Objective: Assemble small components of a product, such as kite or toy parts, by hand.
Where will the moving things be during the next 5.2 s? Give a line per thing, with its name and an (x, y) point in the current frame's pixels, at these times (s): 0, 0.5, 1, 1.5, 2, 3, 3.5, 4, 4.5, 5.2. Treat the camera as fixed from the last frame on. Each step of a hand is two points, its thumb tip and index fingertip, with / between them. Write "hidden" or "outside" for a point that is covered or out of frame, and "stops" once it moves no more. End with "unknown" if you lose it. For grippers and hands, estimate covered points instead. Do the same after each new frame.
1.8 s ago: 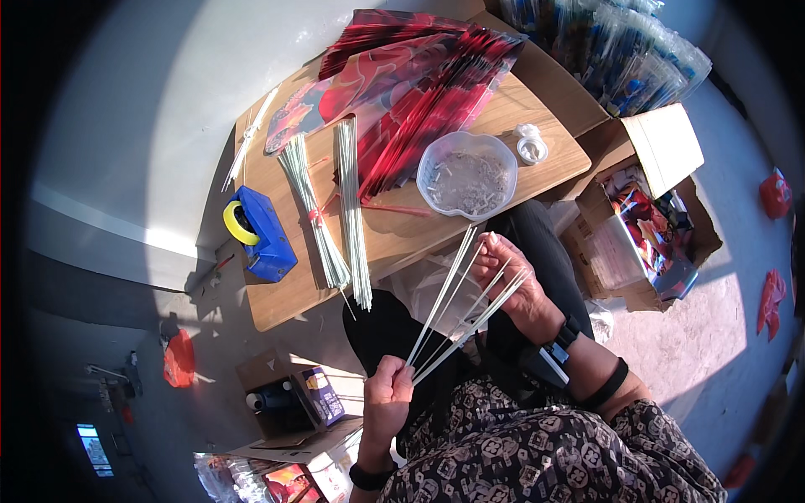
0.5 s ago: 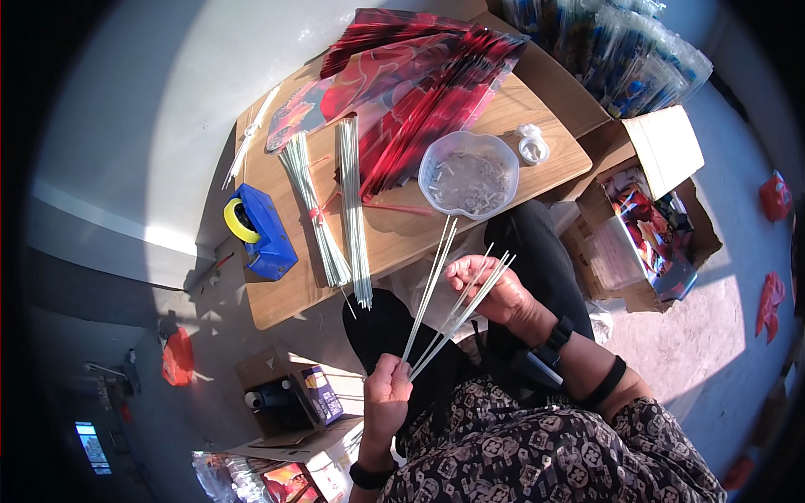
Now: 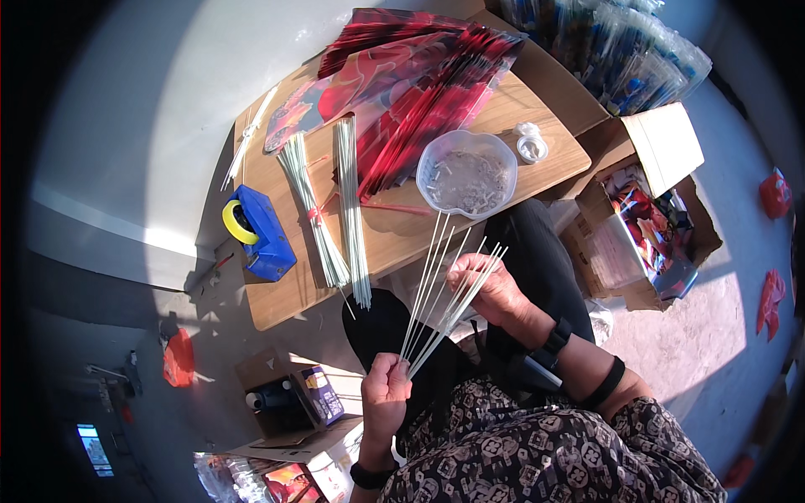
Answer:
right hand: (457, 274)/(455, 273) (471, 257)/(457, 257) (491, 233)/(475, 243) (488, 241)/(470, 233) (491, 238)/(481, 235) (493, 234)/(480, 236) (492, 234)/(479, 236) (490, 237)/(478, 239) (461, 295)/(450, 288) (472, 252)/(457, 251)

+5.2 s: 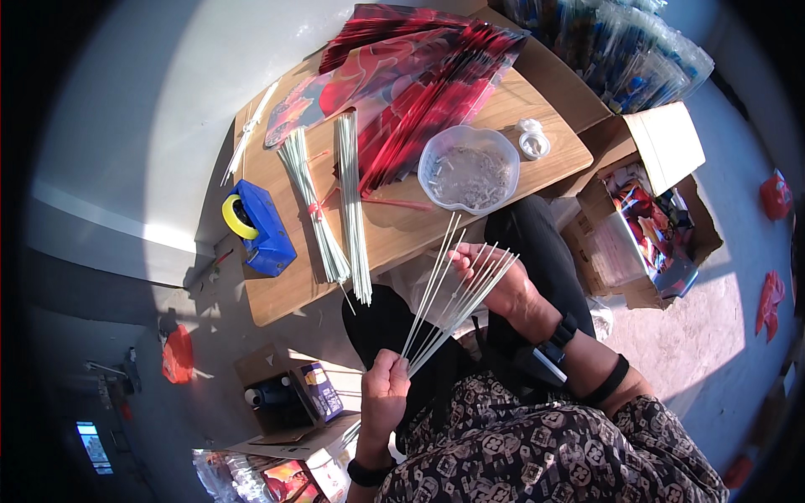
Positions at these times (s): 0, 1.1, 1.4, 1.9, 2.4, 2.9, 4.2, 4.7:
right hand: (474, 248)/(459, 247) (492, 239)/(489, 245) (491, 235)/(484, 239) (491, 236)/(484, 239) (492, 232)/(480, 240) (488, 246)/(472, 246) (491, 240)/(478, 240) (493, 234)/(482, 234)

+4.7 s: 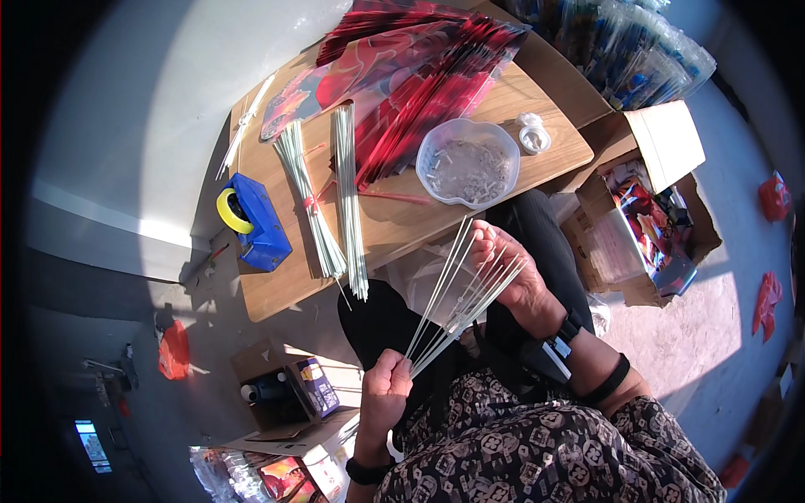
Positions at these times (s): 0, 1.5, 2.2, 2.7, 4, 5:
right hand: (492, 229)/(481, 229) (488, 228)/(482, 236) (490, 235)/(486, 243) (459, 279)/(460, 283) (494, 226)/(490, 228) (469, 272)/(460, 271)

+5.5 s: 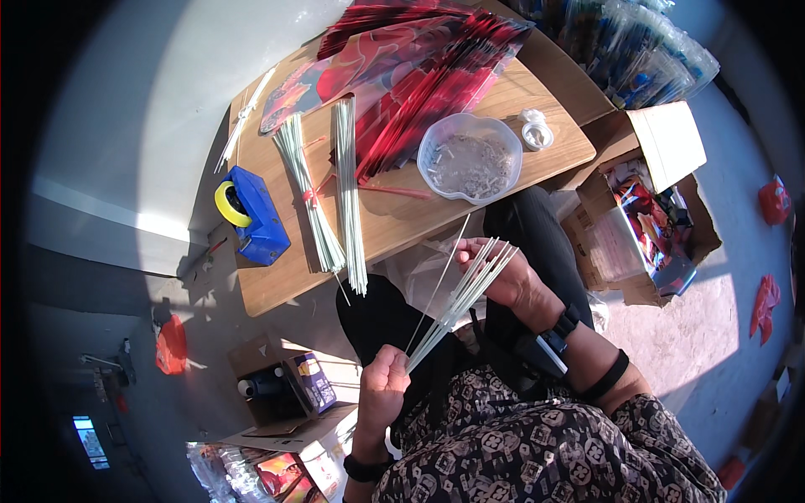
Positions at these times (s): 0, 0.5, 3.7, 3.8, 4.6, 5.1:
small bunch of thin white rods: (443, 323) (445, 325) (451, 328) (451, 328) (454, 319) (426, 273)
left hand: (402, 355)/(406, 367) (404, 357)/(406, 369) (408, 356)/(409, 371) (408, 357)/(410, 371) (415, 356)/(418, 370) (407, 299)/(418, 317)
right hand: (473, 243)/(458, 248) (481, 232)/(465, 235) (494, 224)/(485, 229) (493, 224)/(484, 229) (479, 248)/(473, 249) (435, 281)/(416, 276)

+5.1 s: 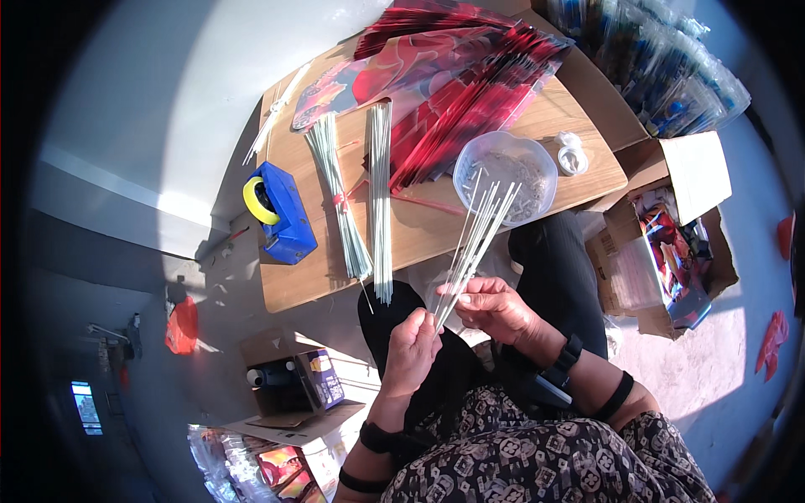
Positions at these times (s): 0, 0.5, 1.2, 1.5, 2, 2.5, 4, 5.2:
small bunch of thin white rods: (453, 289) (436, 252) (474, 210) (481, 203) (483, 186) (465, 193) (419, 179) (401, 177)
white rod bundle tied with red string: (338, 199) (338, 199) (338, 199) (341, 203) (333, 203) (286, 194) (173, 134) (279, 118)
left hand: (431, 313)/(440, 332) (428, 285)/(443, 300) (367, 241)/(348, 244) (365, 237)/(343, 240) (345, 243)/(338, 244) (297, 240)/(287, 229) (172, 165)/(166, 162) (222, 173)/(223, 164)
right hand: (461, 298)/(442, 292) (432, 251)/(431, 273) (494, 163)/(488, 183) (501, 157)/(496, 177) (496, 148)/(493, 167) (475, 153)/(472, 172) (436, 144)/(432, 159) (417, 142)/(415, 161)

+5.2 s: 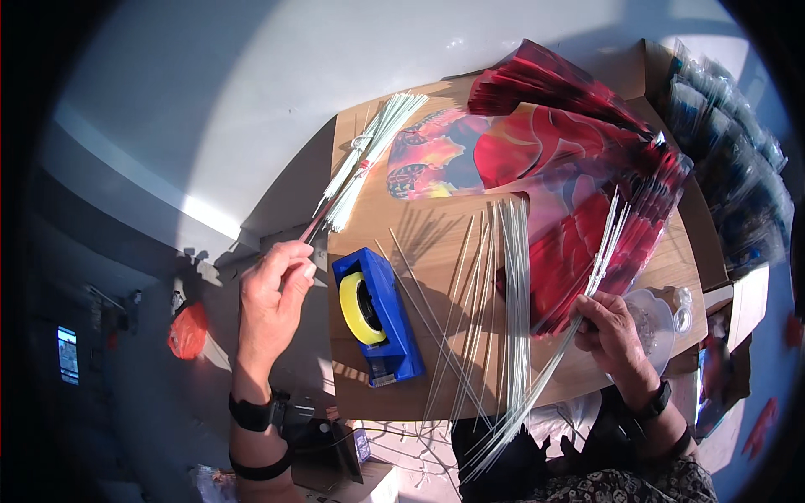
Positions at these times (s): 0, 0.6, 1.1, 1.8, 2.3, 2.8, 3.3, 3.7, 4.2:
small bunch of thin white rods: (566, 340) (494, 382) (430, 362) (440, 283) (423, 261) (426, 246) stops
large untied bundle of white rods: (517, 314) (517, 314) (511, 311) (507, 309) (509, 314) (494, 310) (473, 305) (474, 311) (460, 318)
left hand: (310, 267)/(310, 250) (481, 451)/(485, 446) (437, 419)/(440, 417) (443, 304)/(440, 307) (426, 288)/(418, 283) (503, 339)/(482, 340) (471, 321)/(462, 325) (473, 324)/(463, 328) (464, 338)/(456, 345)
right hand: (584, 296)/(576, 317) (495, 345)/(493, 366) (442, 364)/(438, 362) (497, 326)/(502, 325) (515, 368)/(506, 371) (580, 408)/(571, 415) (650, 411)/(644, 414) (659, 406)/(653, 413) (569, 367)/(564, 372)

